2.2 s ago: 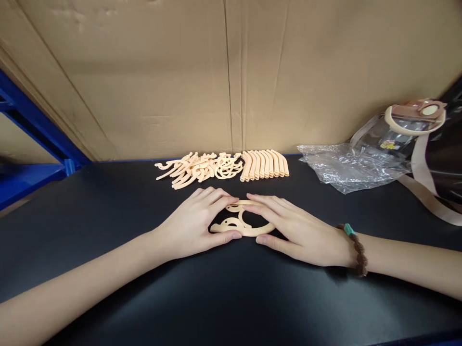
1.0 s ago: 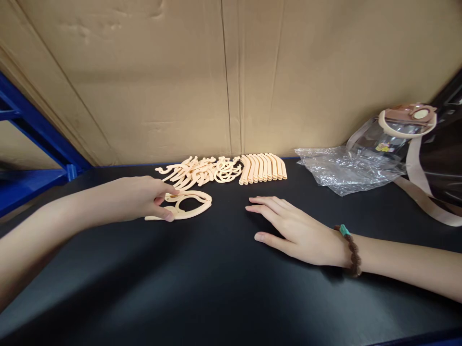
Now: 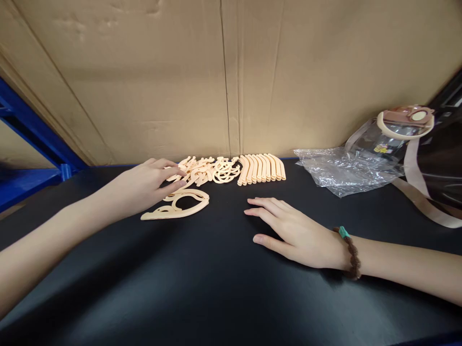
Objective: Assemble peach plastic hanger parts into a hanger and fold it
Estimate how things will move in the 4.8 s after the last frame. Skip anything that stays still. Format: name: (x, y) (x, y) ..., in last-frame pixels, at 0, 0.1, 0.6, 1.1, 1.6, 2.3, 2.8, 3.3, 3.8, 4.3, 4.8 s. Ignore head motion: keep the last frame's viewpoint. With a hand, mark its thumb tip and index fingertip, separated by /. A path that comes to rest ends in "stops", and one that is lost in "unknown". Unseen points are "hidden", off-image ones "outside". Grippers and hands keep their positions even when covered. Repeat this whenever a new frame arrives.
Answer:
short notched peach hanger arm: hidden hidden hidden (179, 165) (208, 156) (252, 217) (256, 223) (256, 229) (255, 230) (251, 232) (251, 232)
left hand: (185, 181)/(183, 178) (185, 183)/(185, 177) (186, 184)/(182, 186) (185, 182)/(173, 169) (205, 188)/(196, 162) (220, 232)/(242, 227) (225, 233)/(244, 229) (222, 231)/(243, 231) (225, 235)/(241, 234) (218, 217)/(235, 211) (154, 164)/(154, 158)
right hand: (255, 240)/(246, 215) (255, 240)/(247, 215) (255, 239)/(246, 215) (255, 240)/(246, 216) (259, 220)/(254, 196) (270, 200)/(262, 201) (266, 202)/(261, 203) stops

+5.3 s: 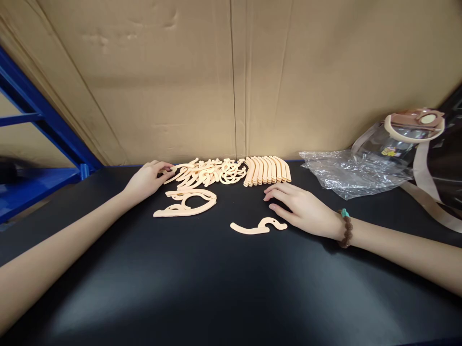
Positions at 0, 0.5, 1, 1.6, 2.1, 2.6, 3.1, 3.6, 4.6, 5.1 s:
short notched peach hanger arm: (260, 228) (260, 228) (260, 228) (260, 228) (260, 228) (259, 227) (256, 224) (254, 218) (250, 220) (249, 221)
short notched peach hanger arm: (176, 167) (168, 162) (233, 212) (245, 221) (259, 225) (261, 231) (260, 230) (255, 223) (252, 226) (250, 226)
left hand: (175, 172)/(173, 169) (171, 169)/(167, 169) (239, 208)/(232, 210) (249, 221)/(233, 222) (243, 232)/(249, 230) (243, 236)/(247, 232) (241, 237)/(255, 234) (236, 226)/(245, 226) (239, 224)/(242, 219) (221, 193)/(222, 190)
right hand: (272, 205)/(266, 204) (272, 205)/(266, 204) (274, 200)/(267, 199) (268, 229)/(259, 222) (278, 219)/(268, 217) (272, 222)/(269, 225) (270, 222)/(268, 226) (268, 219)/(265, 220) (265, 222)/(257, 218) (262, 220)/(258, 215)

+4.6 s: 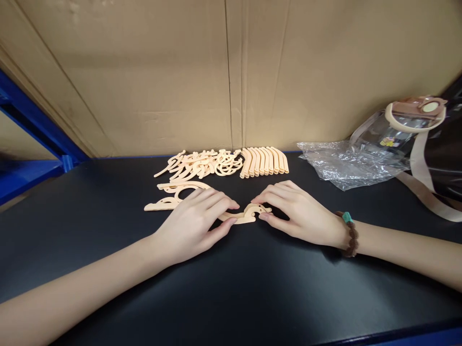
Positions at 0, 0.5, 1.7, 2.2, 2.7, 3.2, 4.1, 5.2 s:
peach plastic hanger hook: hidden hidden (238, 195) (248, 236) (250, 235) (281, 195) (290, 211) (296, 211)
left hand: (234, 217)/(237, 212) (215, 184)/(216, 182) (223, 193)/(228, 193) (243, 253)/(245, 251) (237, 254)/(245, 254) (234, 224)/(243, 204) (186, 196)/(201, 188) (191, 197)/(198, 189)
right hand: (261, 214)/(253, 210) (258, 212)/(254, 207) (262, 208)/(257, 203) (268, 218)/(253, 213) (271, 217)/(265, 217) (296, 181)/(288, 187) (265, 197)/(279, 200) (270, 191)/(276, 192)

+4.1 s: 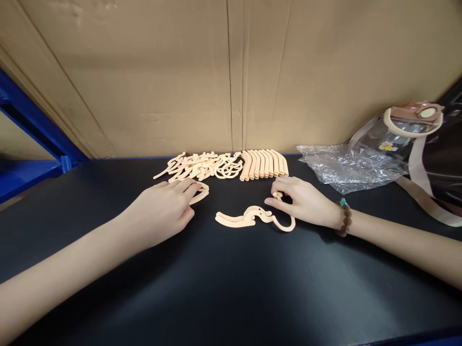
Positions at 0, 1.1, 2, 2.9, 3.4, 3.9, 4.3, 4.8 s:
short notched peach hanger arm: (244, 216) (244, 216) (244, 216) (244, 214) (243, 214) (241, 211) (237, 212) (231, 213)
short notched peach hanger arm: (245, 223) (245, 223) (245, 223) (246, 222) (246, 223) (242, 216) (233, 219) (232, 218)
long curved peach hanger bar: hidden hidden hidden (275, 164) (279, 173) (286, 187) (247, 253) (242, 234)
long curved peach hanger bar: hidden hidden hidden (279, 164) (283, 171) (290, 184) (246, 243) (239, 226)
left hand: (186, 199)/(201, 190) (191, 200)/(198, 192) (192, 198)/(205, 189) (225, 220)/(234, 220) (227, 223)/(232, 225) (226, 219)/(229, 222) (220, 210)/(227, 211) (218, 214)/(228, 214)
right hand: (266, 200)/(280, 203) (270, 195)/(277, 195) (280, 180)/(283, 186) (275, 155)/(278, 152) unknown

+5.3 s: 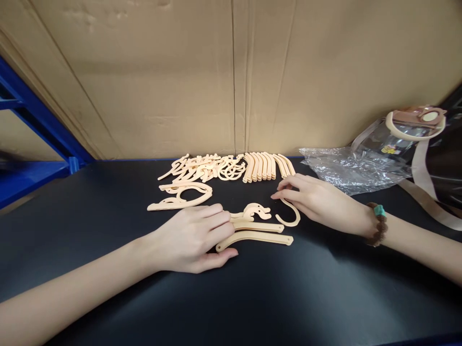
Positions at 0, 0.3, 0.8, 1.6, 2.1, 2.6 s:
peach plastic hanger hook: (295, 209) (295, 209) (291, 209) (289, 183) (286, 189) (285, 191)
long curved peach hanger bar: (254, 235) (256, 237) (264, 248) (233, 217) (197, 235) (201, 214)
left hand: (235, 247)/(221, 246) (235, 250)/(221, 247) (234, 237)/(224, 238) (219, 185)/(218, 197) (219, 183)/(217, 202) (224, 187)/(221, 202)
right hand: (287, 199)/(274, 198) (294, 198)/(275, 199) (293, 197)/(283, 201) (282, 199)/(284, 201) (282, 203)/(280, 198) (281, 204)/(276, 193)

